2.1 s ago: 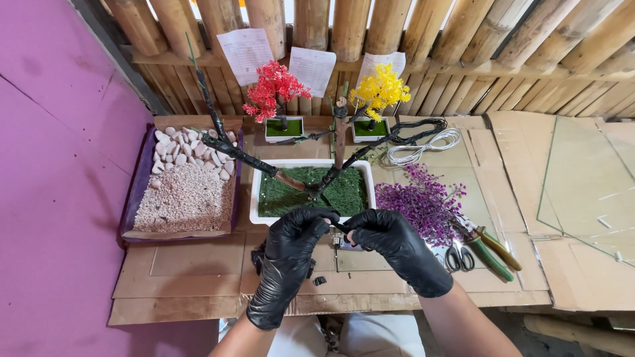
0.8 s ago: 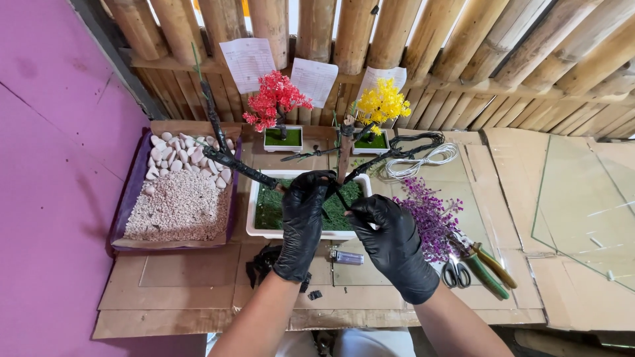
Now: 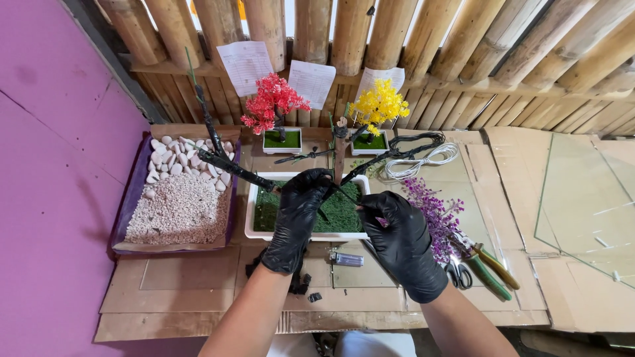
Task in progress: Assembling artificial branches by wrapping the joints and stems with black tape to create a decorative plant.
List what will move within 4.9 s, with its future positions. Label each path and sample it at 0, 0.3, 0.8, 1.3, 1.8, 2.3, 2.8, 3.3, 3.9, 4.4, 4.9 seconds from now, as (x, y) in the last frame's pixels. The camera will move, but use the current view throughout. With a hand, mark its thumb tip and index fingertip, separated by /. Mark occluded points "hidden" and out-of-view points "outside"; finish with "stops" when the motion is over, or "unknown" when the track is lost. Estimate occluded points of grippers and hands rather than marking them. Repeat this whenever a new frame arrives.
black tape strip: (345, 195) (346, 190) (349, 185) (350, 183) (348, 177) (339, 179) (333, 172) (324, 170) (328, 180) stops
right hand: (357, 205)/(359, 202) (360, 196)/(363, 193) (366, 185)/(368, 183) (371, 182)/(371, 178) (368, 170)/(369, 166) (343, 148)/(348, 144) (339, 127)/(330, 138) (326, 154)/(309, 151) (345, 186)/(348, 162) (330, 181)/(340, 164) (334, 180)/(343, 164)

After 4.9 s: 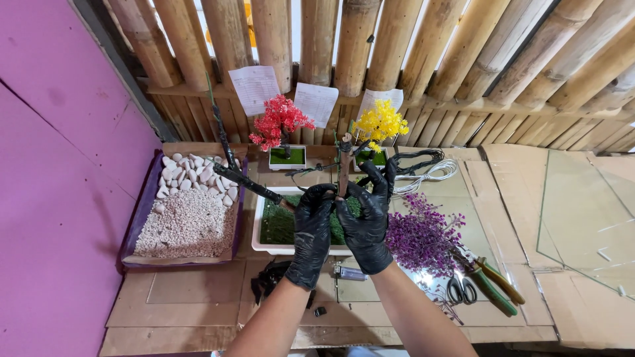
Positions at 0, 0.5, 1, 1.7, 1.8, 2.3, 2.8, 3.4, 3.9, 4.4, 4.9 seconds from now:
black tape strip: (330, 193) (323, 188) (317, 189) (335, 198) (335, 199) (338, 205) (341, 206) (343, 218) (350, 220) (349, 210) (354, 207)
left hand: (332, 199)/(337, 187) (327, 193)/(326, 183) (322, 197)/(318, 190) (322, 215)/(332, 207) (328, 216)/(334, 205) (336, 215)/(337, 204) (345, 218)/(348, 210) (334, 237)/(336, 217) (338, 225)/(335, 217) (332, 198)/(329, 192) (333, 193)/(333, 184)
right hand: (338, 191)/(346, 176) (337, 192)/(344, 178) (336, 193)/(344, 178) (337, 194)/(345, 181) (339, 195)/(347, 187) (340, 213)/(347, 197) (343, 207)/(349, 199) (360, 223)/(360, 214) (367, 222)/(368, 214) (360, 219)/(368, 214) (369, 218)/(378, 213)

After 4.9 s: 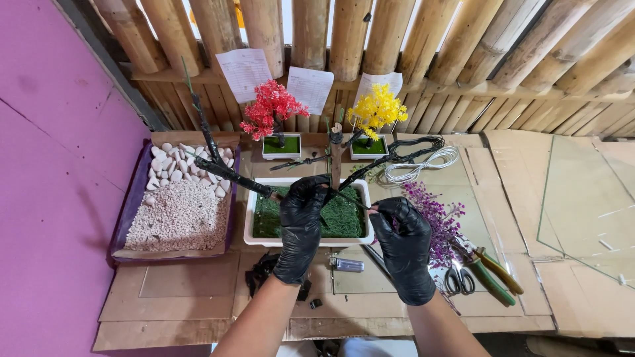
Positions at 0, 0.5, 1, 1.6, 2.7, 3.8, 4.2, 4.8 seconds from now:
black tape strip: (350, 200) (354, 187) (351, 176) (336, 182) (323, 182) (317, 180) (316, 184) (328, 192)
left hand: (328, 186)/(328, 177) (334, 185)/(332, 175) (334, 180)/(333, 171) (335, 176)/(329, 166) (336, 183)/(334, 172) (317, 189)/(308, 174) (323, 186)/(320, 175) (332, 200)/(323, 192)
right hand: (366, 212)/(376, 207) (374, 183)/(382, 180) (371, 159)/(373, 157) (336, 142)/(340, 114) (346, 151)/(343, 138) (333, 185)/(338, 175) stops

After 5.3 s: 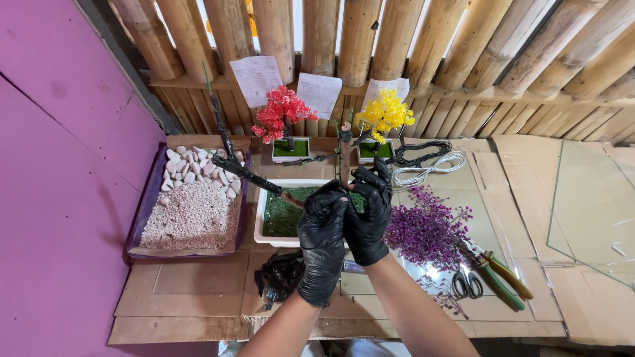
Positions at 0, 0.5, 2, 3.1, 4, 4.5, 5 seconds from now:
black tape strip: (343, 192) (345, 193) (350, 185) (351, 181) (339, 181) (336, 186) (339, 189)
left hand: (352, 200)/(344, 193) (352, 199)/(348, 192) (338, 187)/(338, 178) (331, 180)/(333, 173) (334, 177)/(333, 165) (334, 176)/(330, 170) (328, 187)/(326, 181)
right hand: (340, 190)/(348, 186) (343, 193)/(349, 186) (357, 186)/(363, 184) (368, 166)/(367, 161) (340, 126)/(334, 123) (343, 147)/(345, 129) (367, 185)/(366, 179)

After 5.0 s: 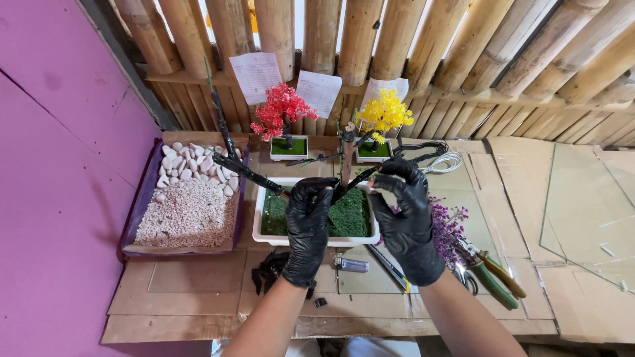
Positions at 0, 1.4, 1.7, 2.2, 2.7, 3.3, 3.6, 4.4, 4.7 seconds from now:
purple lighter: (352, 264) (352, 264) (352, 264) (344, 272) (343, 277) (385, 195) (376, 195) (368, 234) (348, 216)
left hand: (331, 186)/(328, 180) (340, 183)/(341, 177) (342, 181)/(341, 174) (343, 183)/(340, 176) (343, 182)/(340, 177) (343, 180)/(338, 172) (342, 181)/(338, 172) (340, 184)/(337, 177) (341, 184)/(337, 178)
right hand: (370, 184)/(369, 178) (356, 182)/(362, 180) (364, 177)/(372, 174) (348, 260)/(339, 249) (339, 277)/(336, 261) (364, 193)/(374, 183) (357, 193)/(370, 185) (349, 225)/(349, 214) (333, 224)/(352, 191)

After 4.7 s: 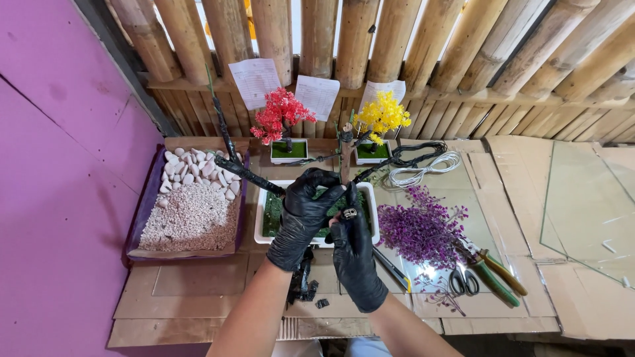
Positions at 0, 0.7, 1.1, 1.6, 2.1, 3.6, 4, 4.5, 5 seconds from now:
purple lighter: (350, 217) (360, 212) (366, 271) (343, 272) (336, 263) (354, 268) (354, 268) (354, 268) hidden
black tape strip: hidden hidden hidden hidden hidden (323, 284) (334, 284) (321, 257) (330, 253)
left hand: (342, 186)/(338, 180) (344, 186)/(339, 178) (318, 207)/(322, 189) (254, 308)/(253, 284) (252, 310)/(249, 286) (321, 280)/(321, 273) (329, 275)/(328, 264) (323, 261)/(325, 259) (327, 259)/(330, 256)
right hand: (335, 225)/(353, 193) (341, 221)/(344, 210) (359, 275)/(361, 246) (352, 266)/(348, 274) (337, 274)/(336, 261) (326, 295)/(322, 296) (343, 304)/(341, 305) (367, 263)/(360, 277) (340, 273)/(340, 239)

